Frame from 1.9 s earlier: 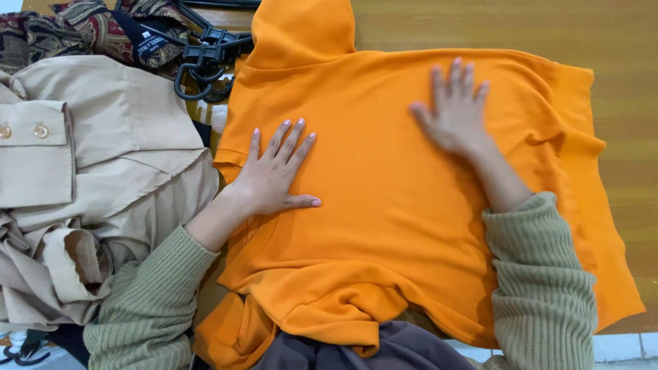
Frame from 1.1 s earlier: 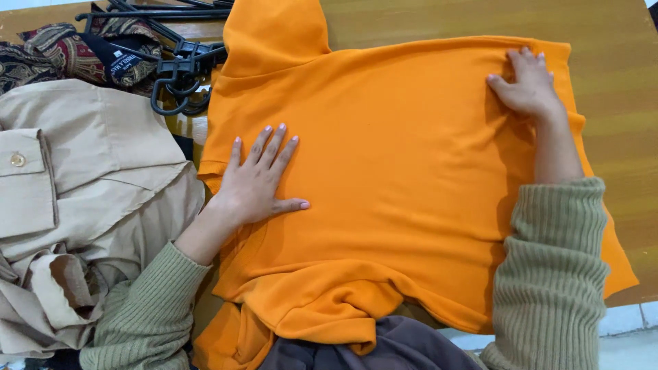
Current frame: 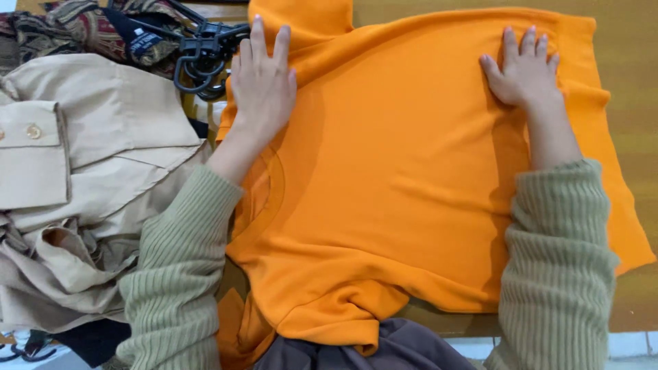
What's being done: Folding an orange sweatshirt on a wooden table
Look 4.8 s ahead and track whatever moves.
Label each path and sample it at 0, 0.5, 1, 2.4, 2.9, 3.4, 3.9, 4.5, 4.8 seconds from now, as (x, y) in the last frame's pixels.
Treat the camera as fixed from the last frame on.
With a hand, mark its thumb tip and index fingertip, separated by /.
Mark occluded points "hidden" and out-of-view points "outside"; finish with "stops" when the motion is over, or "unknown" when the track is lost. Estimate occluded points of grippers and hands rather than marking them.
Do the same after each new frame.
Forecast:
orange sweatshirt: (411, 164) (407, 165) (404, 170) (399, 171) (402, 164) (402, 167) (402, 160) (399, 151) (400, 155)
left hand: (294, 68)/(285, 28) (250, 31)/(260, 9) (347, 168)/(343, 119) (347, 288)/(361, 248) (333, 239)/(340, 192) (336, 257)/(341, 191) (332, 223)/(340, 178) (342, 262)/(346, 199) (341, 269)/(346, 205)
right hand: (483, 56)/(511, 30) (508, 145)/(523, 105) (518, 149)/(541, 112) (388, 228)/(390, 180) (499, 170)/(516, 131) (403, 262)/(379, 229) (494, 156)/(520, 118) (385, 244)/(376, 197) (433, 209)/(434, 166)

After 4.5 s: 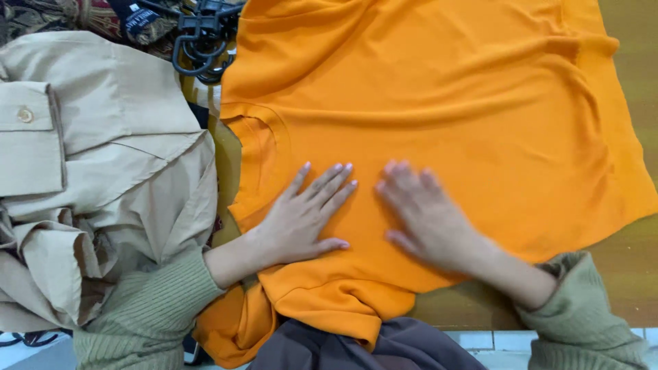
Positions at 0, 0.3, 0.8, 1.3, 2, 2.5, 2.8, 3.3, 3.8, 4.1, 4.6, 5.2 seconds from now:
right hand: (394, 228)/(386, 180) (444, 193)/(449, 148) (388, 270)/(359, 244) (440, 200)/(457, 149) (424, 212)/(436, 161) (485, 155)/(511, 116) (404, 230)/(408, 175) (482, 155)/(500, 114) (386, 259)/(366, 219) (488, 154)/(505, 112) (386, 275)/(359, 239) (437, 189)/(454, 141)

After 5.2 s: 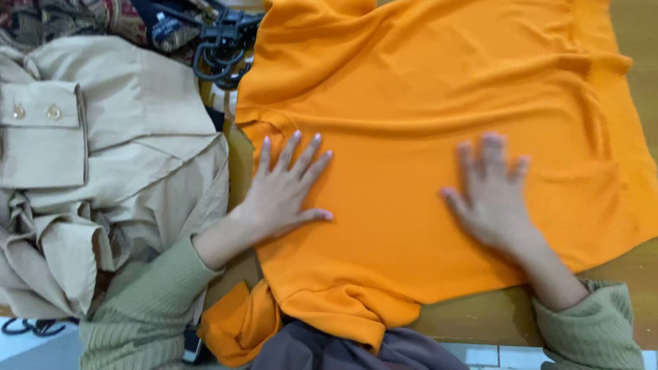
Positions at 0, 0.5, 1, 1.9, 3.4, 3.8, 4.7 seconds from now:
left hand: (335, 222)/(331, 155) (358, 280)/(382, 231) (358, 282)/(375, 287) (358, 275)/(377, 277) (332, 177)/(342, 133) stops
right hand: (448, 193)/(466, 146) (491, 152)/(503, 112) (397, 184)/(382, 150) (414, 252)/(419, 198) (517, 110)/(559, 84) (324, 191)/(338, 132) (342, 191)/(332, 146)

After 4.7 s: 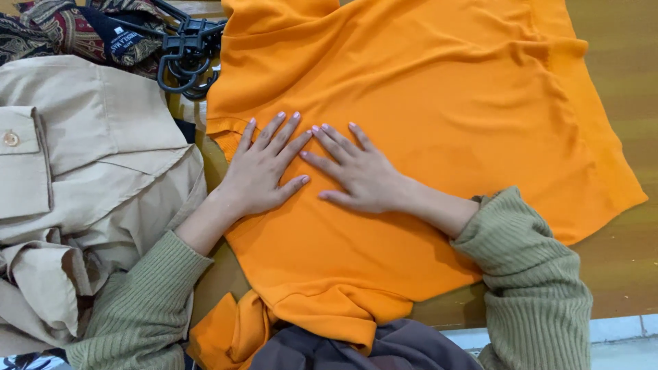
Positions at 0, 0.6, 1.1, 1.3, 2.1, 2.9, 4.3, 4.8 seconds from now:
orange sweatshirt: (396, 132) (398, 135) (396, 142) (400, 142) (397, 156) (405, 158) (397, 126) (390, 137)
left hand: (308, 179)/(311, 134) (305, 179)/(309, 135) (307, 183)/(309, 139) (307, 186)/(310, 136) (299, 271)/(320, 216) (263, 228)/(245, 232) (330, 254)/(336, 195) (319, 291)/(332, 234)
right hand: (320, 194)/(306, 150) (442, 121)/(463, 82) (361, 226)/(337, 191) (416, 184)/(389, 170) (487, 124)/(494, 90) (551, 152)/(560, 149) (470, 150)/(483, 113) (507, 172)/(537, 143)

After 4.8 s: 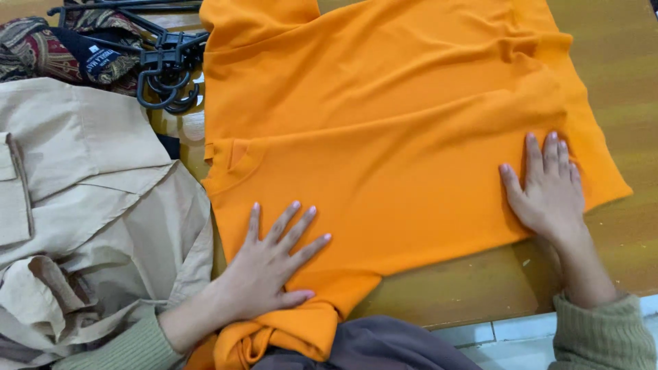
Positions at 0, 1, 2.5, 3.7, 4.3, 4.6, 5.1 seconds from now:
left hand: (317, 293)/(329, 235) (325, 217)/(323, 164) (320, 217)/(317, 166) (299, 264)/(306, 178) (249, 270)/(258, 166) stops
right hand: (505, 166)/(534, 136) (494, 146)/(520, 107) (501, 159)/(506, 120) (382, 241)/(373, 193) (298, 274)/(263, 247) (293, 256)/(264, 211) (292, 274)/(258, 241)

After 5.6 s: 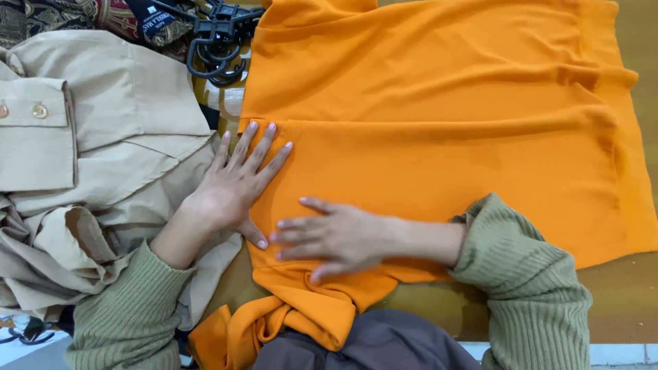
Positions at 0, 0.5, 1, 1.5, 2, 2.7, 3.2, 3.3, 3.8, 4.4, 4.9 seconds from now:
orange sweatshirt: (422, 139) (422, 141) (420, 140) (418, 142) (417, 140) (418, 143) (418, 142) (418, 141) (420, 139) (410, 163) (420, 170)
left hand: (266, 250)/(289, 148) (266, 249)/(289, 146) (267, 253)/(286, 147) (266, 254)/(286, 148) (265, 255)/(286, 149) (264, 254)/(286, 150) (264, 254)/(287, 150) (265, 253)/(286, 149) (255, 254)/(286, 145) (240, 278)/(280, 172) (306, 236)/(322, 177)
right hand: (308, 272)/(274, 246) (312, 241)/(282, 208) (309, 228)/(284, 187) (311, 225)/(287, 185) (313, 230)/(285, 199) (311, 215)/(287, 180) (314, 217)/(292, 178) (311, 245)/(287, 201) (471, 181)/(464, 144) (473, 224)/(473, 182) (437, 226)/(428, 193)

